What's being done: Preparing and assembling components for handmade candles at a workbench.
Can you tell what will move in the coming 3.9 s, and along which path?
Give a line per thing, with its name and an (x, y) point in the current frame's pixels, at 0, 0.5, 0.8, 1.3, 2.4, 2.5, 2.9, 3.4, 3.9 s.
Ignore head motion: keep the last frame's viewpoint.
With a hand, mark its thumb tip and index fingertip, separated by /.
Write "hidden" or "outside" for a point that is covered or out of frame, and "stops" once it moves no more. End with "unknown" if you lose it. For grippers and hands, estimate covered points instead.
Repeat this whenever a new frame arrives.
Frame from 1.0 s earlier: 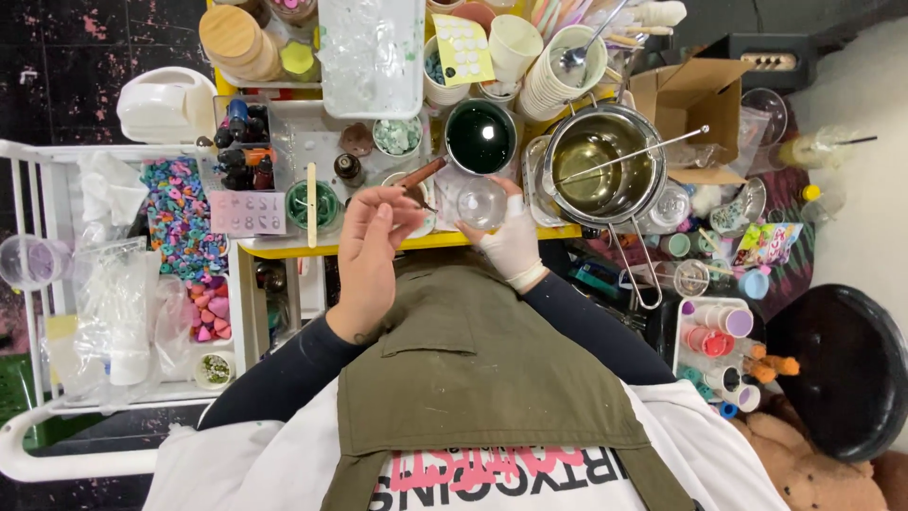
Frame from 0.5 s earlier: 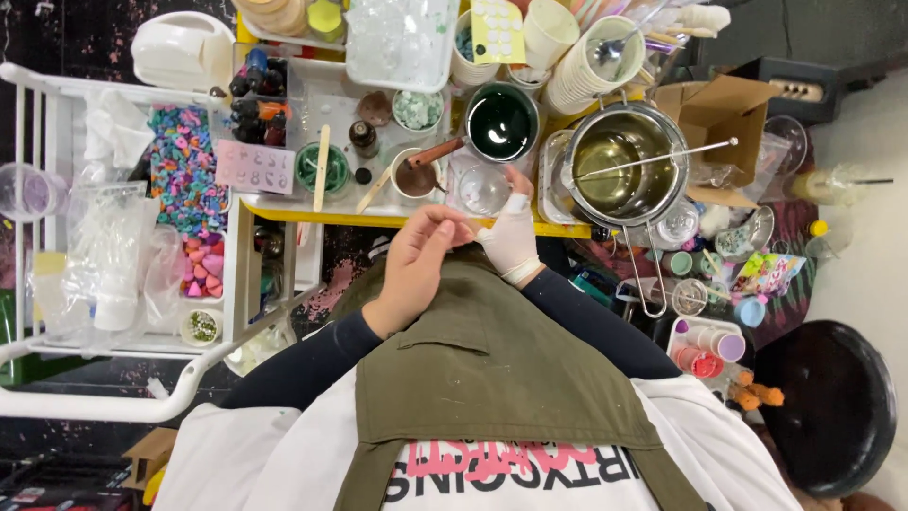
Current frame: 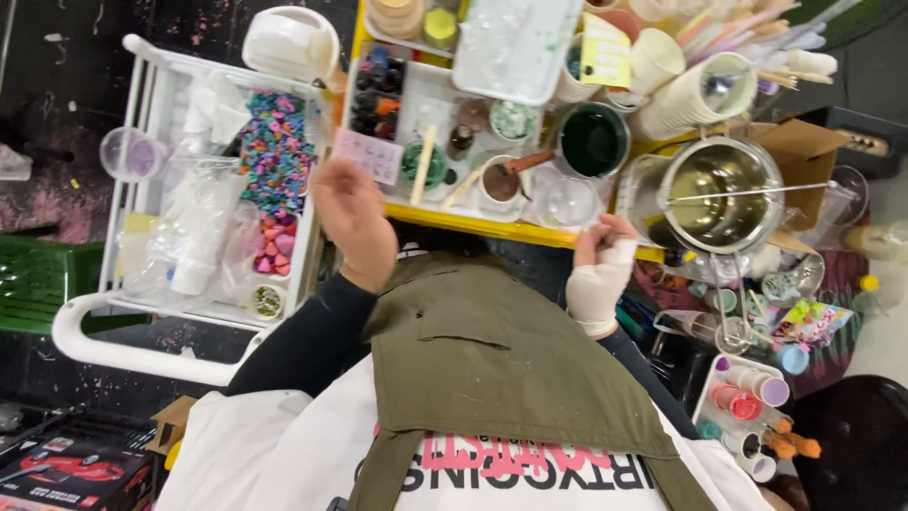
clear plastic bag of white wicks: (199, 220) (184, 221) (195, 217) (183, 213) (297, 172) (308, 151) (347, 133) (377, 216) (377, 226)
left hand: (364, 181)/(350, 167) (229, 196)/(163, 177) (208, 212)/(174, 186) (178, 219)/(159, 184) (272, 247)/(144, 243) (290, 243)/(214, 226) (336, 194)/(326, 150) (302, 234)/(328, 215) (305, 237)/(328, 227)
right hand: (578, 234)/(596, 218) (484, 226)/(500, 201) (473, 221)/(485, 197) (461, 214)/(468, 190) (336, 176)/(318, 150) (354, 182)/(336, 152) (404, 191)/(396, 163) (453, 175)/(444, 159) (441, 215)/(434, 174)

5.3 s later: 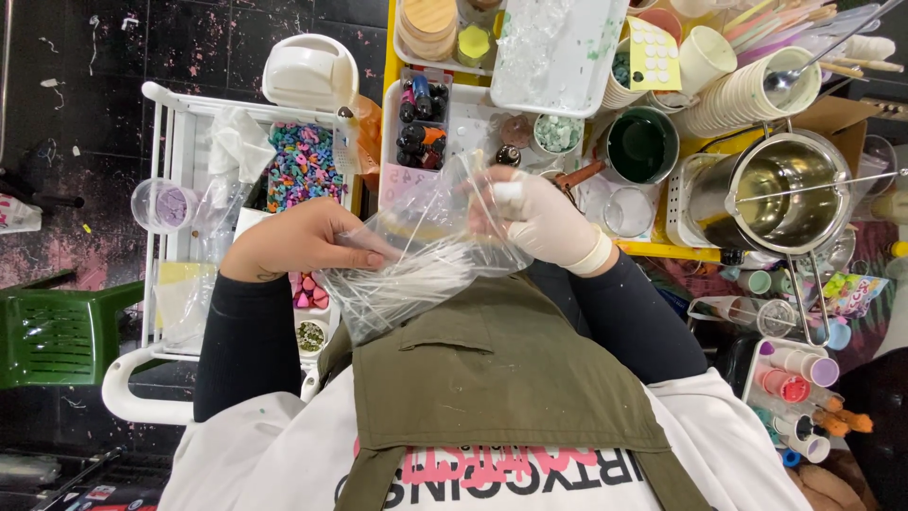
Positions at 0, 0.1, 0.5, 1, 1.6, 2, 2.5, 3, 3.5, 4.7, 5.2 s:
clear plastic bag of white wicks: (426, 255) (428, 248) (446, 225) (444, 237) (444, 250) (439, 255) (447, 253) (456, 240) (485, 226) (500, 236) (500, 244)
single white candle wick: hidden hidden hidden hidden hidden hidden hidden (516, 193) (544, 182) (619, 223) (565, 215)
left hand: (379, 269)/(396, 256) (379, 263)/(396, 249) (376, 256)/(396, 245) (378, 265)/(401, 254) (371, 267)/(399, 264) (362, 267)/(403, 266) (370, 260)/(402, 256) (394, 256)/(416, 245) (410, 264)/(434, 246) (417, 274)/(447, 259) (415, 275)/(432, 268)
right hand: (484, 231)/(471, 224) (490, 213)/(483, 205) (528, 177)/(535, 170) (529, 191)/(523, 170) (501, 223)/(489, 192) (481, 225)/(479, 194) (474, 235)/(477, 207) (498, 190)/(497, 189) (578, 165)/(578, 162) (639, 219)/(636, 219) (627, 198)/(625, 191)

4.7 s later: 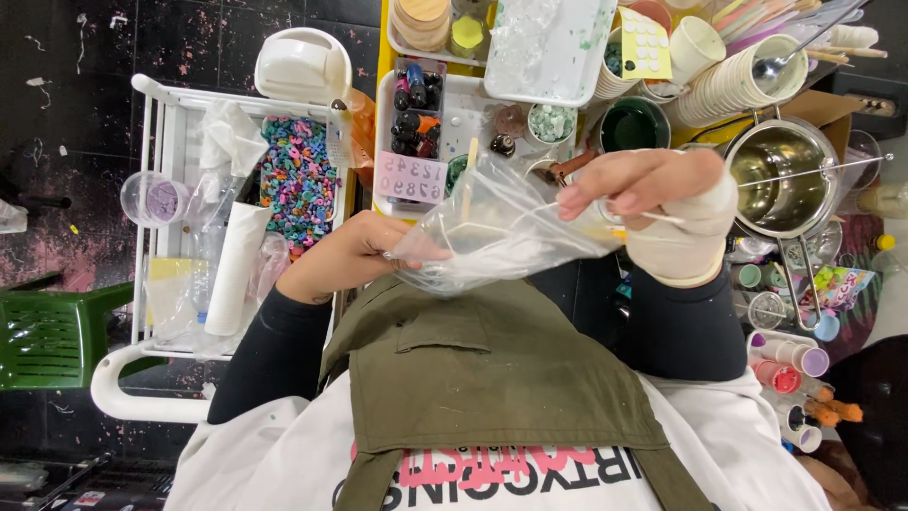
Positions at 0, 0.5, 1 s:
single white candle wick: (610, 210) (559, 203) (568, 233)
right hand: (629, 205)/(627, 206) (617, 185)/(615, 179) (613, 188)/(622, 185)

